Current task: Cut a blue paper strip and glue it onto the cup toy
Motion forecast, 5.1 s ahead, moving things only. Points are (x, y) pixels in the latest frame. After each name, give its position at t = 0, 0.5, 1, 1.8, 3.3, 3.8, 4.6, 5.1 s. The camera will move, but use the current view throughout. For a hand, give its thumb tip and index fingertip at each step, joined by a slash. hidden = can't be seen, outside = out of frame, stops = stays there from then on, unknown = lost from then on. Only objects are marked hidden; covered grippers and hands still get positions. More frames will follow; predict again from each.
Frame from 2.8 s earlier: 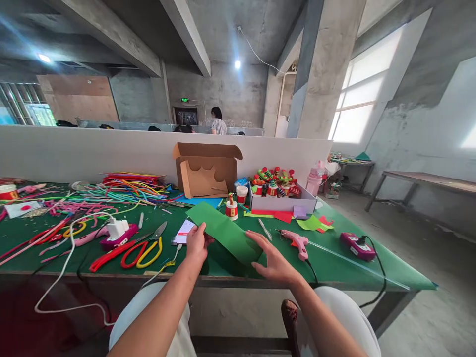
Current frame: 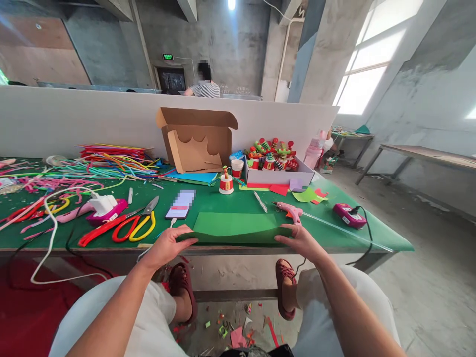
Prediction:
right hand: (272, 236)/(276, 240) (269, 227)/(273, 232) (268, 228)/(271, 234) (270, 232)/(278, 238) (269, 222)/(271, 224) (269, 223)/(271, 226) (270, 223)/(273, 219) (267, 220)/(261, 217)

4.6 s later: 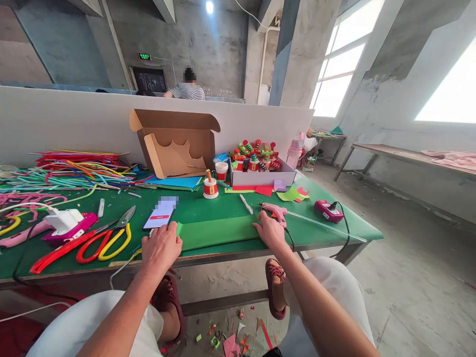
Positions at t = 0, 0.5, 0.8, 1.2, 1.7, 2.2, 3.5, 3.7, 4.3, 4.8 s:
green paper sheet: (218, 232) (219, 232) (223, 229) (223, 231) (223, 228) (222, 226) (220, 228) (222, 222) (220, 226) (221, 226)
left hand: (174, 235)/(177, 231) (172, 237)/(195, 230) (176, 236)/(196, 230) (185, 237)/(202, 229) (222, 260)/(214, 232) (175, 234)/(171, 220) (202, 253)/(211, 250) (207, 248)/(214, 246) (186, 254)/(198, 249) (171, 256)/(189, 248)
right hand: (256, 225)/(258, 220) (252, 222)/(247, 219) (189, 281)/(190, 245) (204, 271)/(206, 240) (216, 265)/(208, 240) (256, 220)/(258, 212) (224, 253)/(218, 251) (224, 246)/(219, 244) (250, 237)/(244, 238) (256, 238)/(250, 238)

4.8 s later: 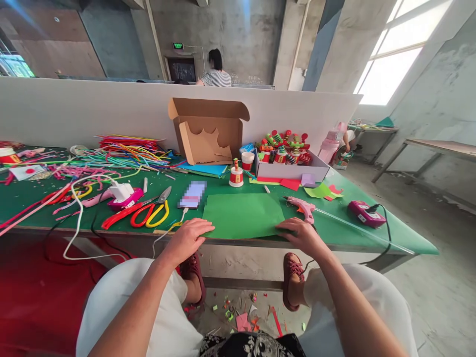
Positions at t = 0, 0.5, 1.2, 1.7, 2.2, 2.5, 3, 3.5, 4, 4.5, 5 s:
green paper sheet: (244, 215) (244, 209) (246, 215) (240, 216) (246, 197) stops
blue paper sheet: (204, 169) (204, 169) (204, 169) (204, 169) (204, 169) (204, 169) (204, 168) (204, 167) (208, 167) (210, 160) (209, 150)
left hand: (200, 234)/(216, 230) (210, 224)/(215, 224) (217, 236)/(222, 224) (228, 222)/(231, 209) (209, 171)/(209, 174) unknown
right hand: (280, 231)/(273, 230) (279, 224)/(276, 221) (287, 231)/(272, 226) (254, 206)/(249, 202) (229, 215)/(231, 200) stops

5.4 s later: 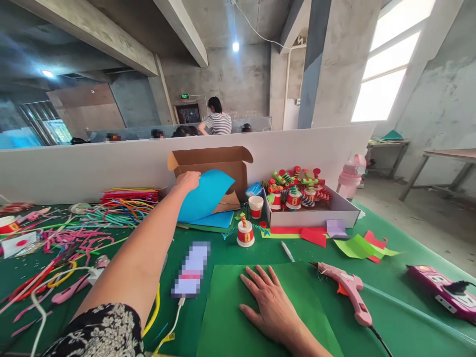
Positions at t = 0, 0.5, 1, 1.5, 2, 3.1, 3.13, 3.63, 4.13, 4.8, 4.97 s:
green paper sheet: (262, 309) (262, 309) (262, 309) (262, 309) (262, 309) (259, 337) (259, 336) (228, 272) stops
blue paper sheet: (204, 195) (164, 180) (263, 336) (268, 330) (265, 319) (250, 282) (250, 282) (257, 312) (257, 315) stops
pink hot glue gun: (347, 284) (347, 284) (347, 284) (347, 284) (347, 284) (347, 284) (347, 284) (347, 284) (340, 283) (368, 276) (366, 278)
left hand: (200, 177)/(200, 176) (146, 197)/(138, 208) outside outside/(234, 348) (198, 351)/(221, 334) (184, 327)/(184, 322) (183, 329)/(183, 323) (206, 353)/(209, 340) (211, 354)/(215, 340) outside/(218, 342) outside/(218, 342)
right hand: (239, 308)/(238, 275) (240, 301)/(241, 272) (341, 315)/(306, 313) (332, 346)/(320, 318) outside/(318, 333) outside/(276, 349) outside/(276, 348) outside (354, 305)/(359, 314) (374, 295)/(374, 296) (376, 295)/(379, 299)

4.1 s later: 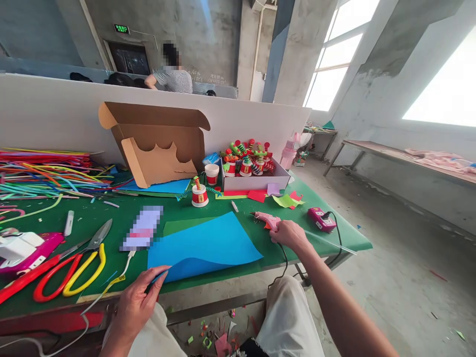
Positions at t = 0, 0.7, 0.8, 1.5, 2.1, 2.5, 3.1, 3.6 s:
pink hot glue gun: (269, 221) (287, 215) (285, 216) stops
white pen-shaped craft knife: (234, 206) (234, 206) (234, 206) (234, 206) (234, 206) (234, 206) (235, 203) (247, 193)
right hand: (275, 232)/(277, 237) (288, 225)/(288, 227) (288, 225)/(290, 227) (258, 213)/(260, 207) (276, 221)/(274, 225) (363, 241)/(362, 251) (237, 207)/(238, 206) (252, 196)/(250, 197)

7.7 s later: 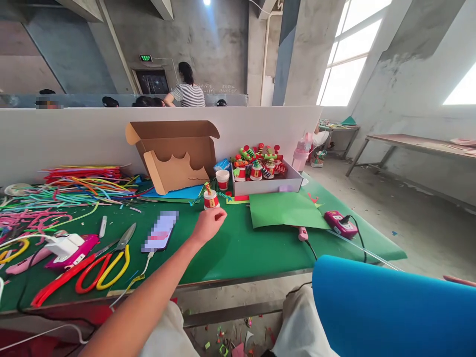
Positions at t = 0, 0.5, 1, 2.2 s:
green paper sheet: (286, 210) (286, 210) (286, 210) (282, 172)
blue paper sheet: hidden (366, 314) (220, 211) (225, 247)
left hand: (223, 217)/(226, 221) (237, 341)/(232, 282) (203, 339)/(206, 338) (220, 276)/(221, 249)

